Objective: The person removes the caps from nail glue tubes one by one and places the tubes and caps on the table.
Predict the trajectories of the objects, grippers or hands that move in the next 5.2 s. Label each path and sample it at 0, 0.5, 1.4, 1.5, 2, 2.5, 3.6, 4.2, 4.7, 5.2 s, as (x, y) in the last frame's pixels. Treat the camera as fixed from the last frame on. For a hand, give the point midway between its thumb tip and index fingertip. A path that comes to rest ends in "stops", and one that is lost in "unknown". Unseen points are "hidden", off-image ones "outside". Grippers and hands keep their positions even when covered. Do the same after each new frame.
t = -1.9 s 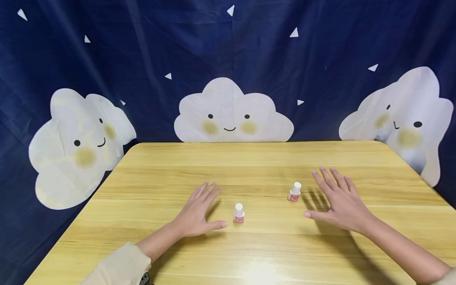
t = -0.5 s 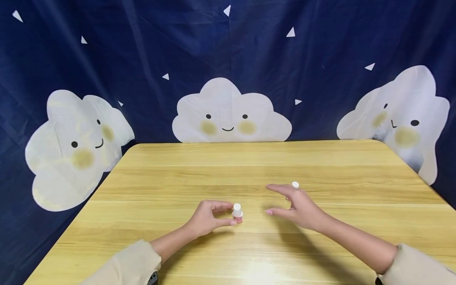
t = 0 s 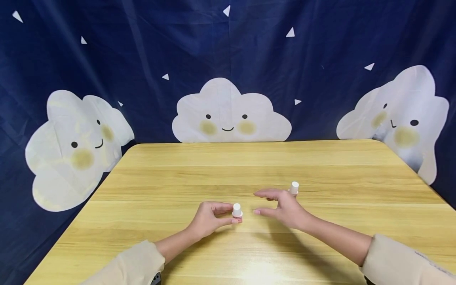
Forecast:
right hand: (254, 204) (245, 206) (234, 210) (234, 210) stops

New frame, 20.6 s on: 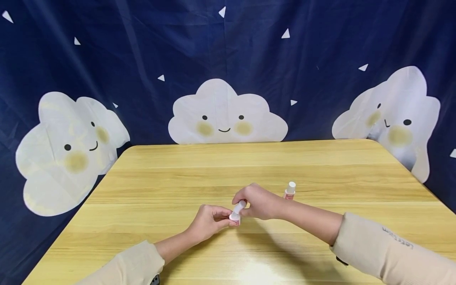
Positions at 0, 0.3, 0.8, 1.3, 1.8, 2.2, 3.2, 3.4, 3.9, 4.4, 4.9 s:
white nail glue cap: (239, 207) (243, 208) (246, 209) (251, 208) (254, 211) (251, 216) (251, 219) stops
left hand: (236, 222) (236, 222) (235, 222) (235, 223) (235, 223) (235, 223) (234, 223) (235, 223) (235, 222) (234, 201) (253, 193)
right hand: (237, 212) (244, 214) (247, 214) (247, 213) (249, 215) (249, 220) (249, 224) (249, 223) (254, 220) (272, 197) (286, 185)

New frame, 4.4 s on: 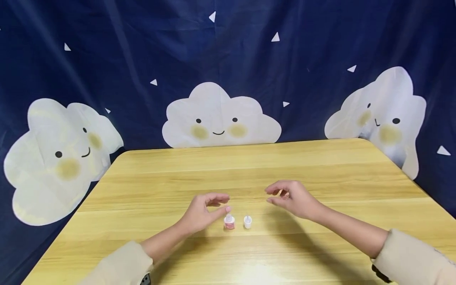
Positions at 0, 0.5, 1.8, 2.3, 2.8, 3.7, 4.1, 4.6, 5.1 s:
left hand: (229, 204) (247, 195) (281, 188) (283, 196) (285, 198) (292, 197) stops
right hand: (267, 198) (280, 185) (286, 184) (286, 187) (286, 187) (291, 187) stops

